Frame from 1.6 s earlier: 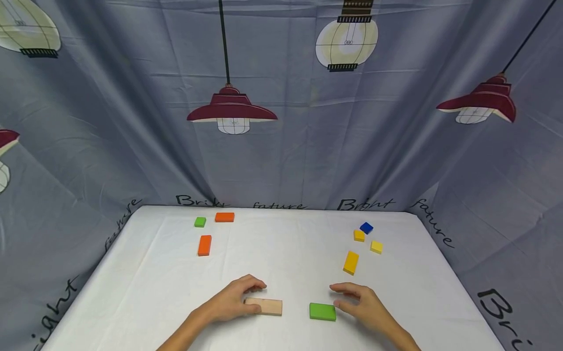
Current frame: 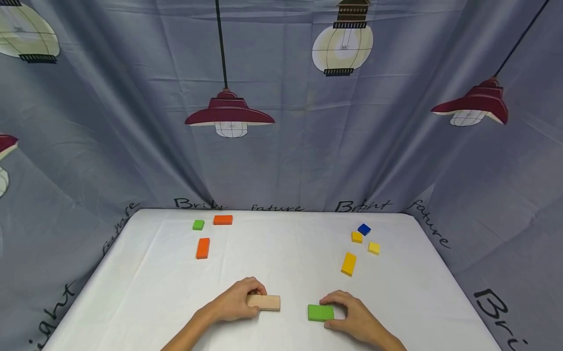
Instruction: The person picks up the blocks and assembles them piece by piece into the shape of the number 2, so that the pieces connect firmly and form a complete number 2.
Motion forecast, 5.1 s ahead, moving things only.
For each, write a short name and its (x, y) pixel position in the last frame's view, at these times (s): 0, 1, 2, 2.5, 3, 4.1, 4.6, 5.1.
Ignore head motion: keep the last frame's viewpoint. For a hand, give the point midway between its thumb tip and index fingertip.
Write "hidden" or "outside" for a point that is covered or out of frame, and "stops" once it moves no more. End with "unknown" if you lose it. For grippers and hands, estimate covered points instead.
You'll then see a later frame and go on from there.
long natural wood block: (264, 302) (266, 275) stops
green rectangular block: (321, 313) (321, 313) (322, 313) (323, 303) (314, 289) (295, 275) stops
left hand: (265, 306) (269, 278) stops
right hand: (326, 314) (326, 315) (325, 317) (327, 306) (318, 290) (299, 277) (296, 277) (289, 279)

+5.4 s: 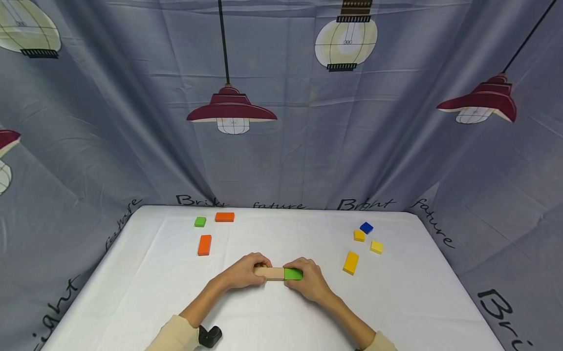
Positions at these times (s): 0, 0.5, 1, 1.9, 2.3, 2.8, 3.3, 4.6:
orange rectangular block: (205, 245) (205, 245) (205, 245) (205, 245) (206, 245) (215, 247) (243, 249) (271, 257)
left hand: (272, 277) (272, 278) (263, 264) (211, 246) (209, 247) (219, 248) (246, 250) (274, 258)

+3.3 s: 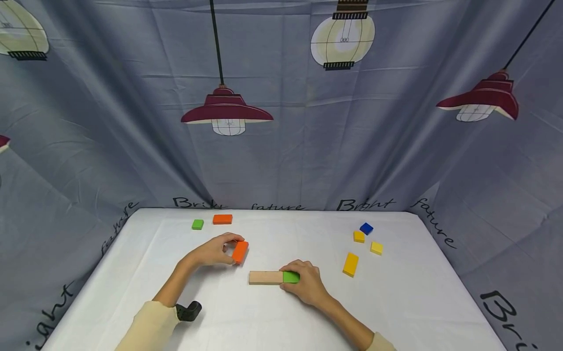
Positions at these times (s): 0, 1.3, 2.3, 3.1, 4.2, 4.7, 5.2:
orange rectangular block: (240, 252) (269, 260) (272, 260) (274, 260) stops
left hand: (244, 253) (273, 260) (277, 261) (280, 258) (279, 272) stops
right hand: (285, 281) (285, 280) (285, 280) (285, 279) (285, 279) (285, 279) (298, 272)

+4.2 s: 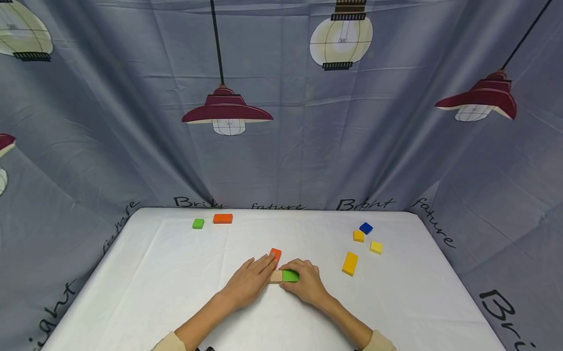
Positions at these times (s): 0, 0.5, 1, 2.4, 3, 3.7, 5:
yellow rectangular block: (350, 263) (350, 263) (350, 263) (350, 263) (349, 263) (321, 251) (287, 242)
right hand: (285, 278) (285, 278) (298, 271) (358, 264) (356, 265) (329, 252) (293, 243)

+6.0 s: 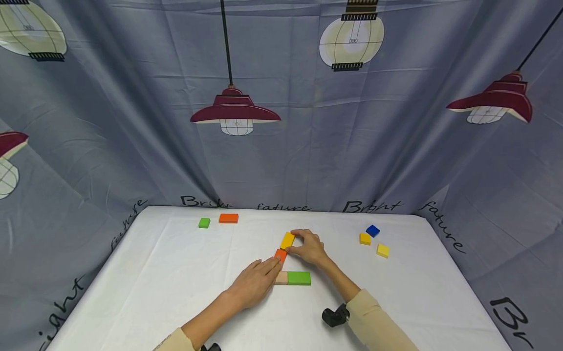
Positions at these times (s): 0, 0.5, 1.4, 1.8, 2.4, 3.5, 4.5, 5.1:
right hand: (293, 242) (292, 242) (300, 240) (317, 241) (367, 240) (391, 252) stops

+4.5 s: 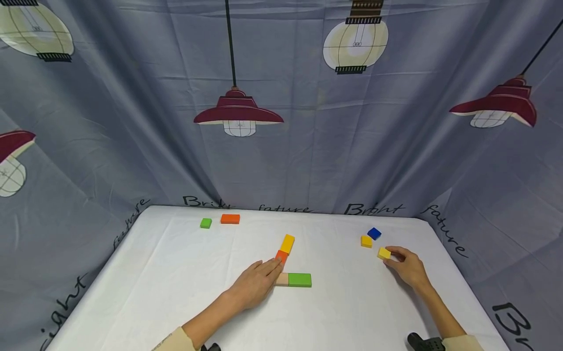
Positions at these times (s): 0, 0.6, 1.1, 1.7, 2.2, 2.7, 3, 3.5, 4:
small pale yellow square block: (384, 253) (384, 254) (376, 245) (357, 234) (338, 227) (324, 225) (316, 223) (305, 222) (296, 224)
right hand: (394, 257) (394, 256) (385, 247) (365, 235) (346, 228) (330, 225) (323, 224) (310, 222) (302, 225)

